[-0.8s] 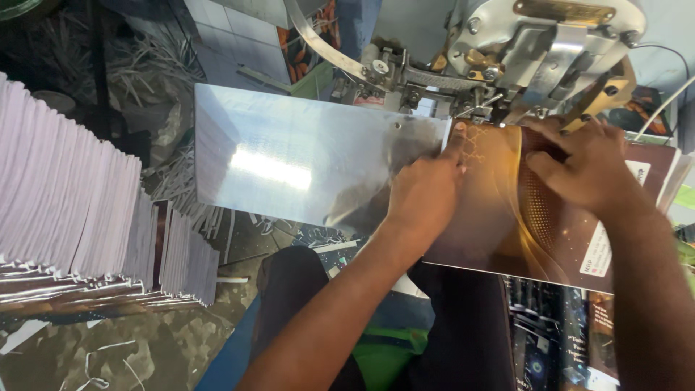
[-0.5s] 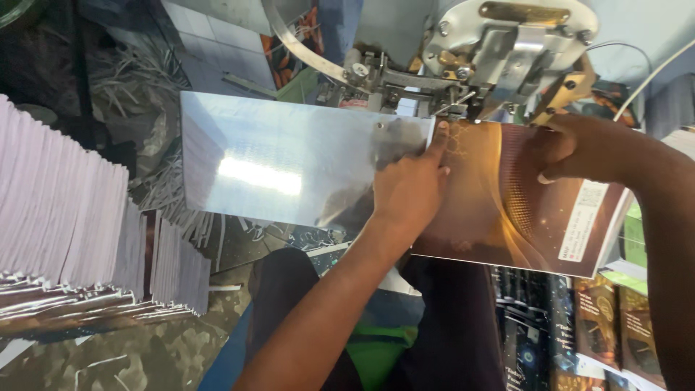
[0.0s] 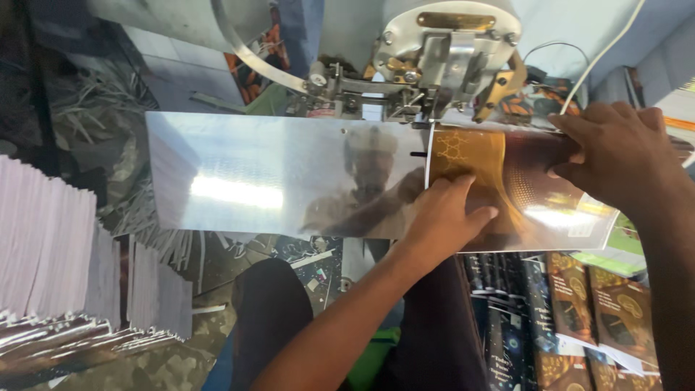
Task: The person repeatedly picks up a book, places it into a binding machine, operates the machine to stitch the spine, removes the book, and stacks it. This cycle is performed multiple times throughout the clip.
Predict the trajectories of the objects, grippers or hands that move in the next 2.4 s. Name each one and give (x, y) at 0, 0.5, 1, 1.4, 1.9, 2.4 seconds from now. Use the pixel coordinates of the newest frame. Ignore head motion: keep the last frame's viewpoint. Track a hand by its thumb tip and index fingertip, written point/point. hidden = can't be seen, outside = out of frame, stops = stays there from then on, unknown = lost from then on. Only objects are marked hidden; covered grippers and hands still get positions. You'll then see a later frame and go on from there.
brown and gold notebook: (521, 189) (632, 177) (656, 193) (590, 191) (579, 195) (586, 205)
left hand: (492, 213)/(471, 178) outside/(675, 203) (633, 194)/(631, 191) (541, 185)/(544, 191) (525, 185)/(528, 181) (532, 191)/(533, 186)
right hand: (557, 172)/(561, 119) outside (653, 240)/(657, 204) (555, 239)/(562, 194) (602, 260)/(639, 251) (594, 283)/(593, 259)

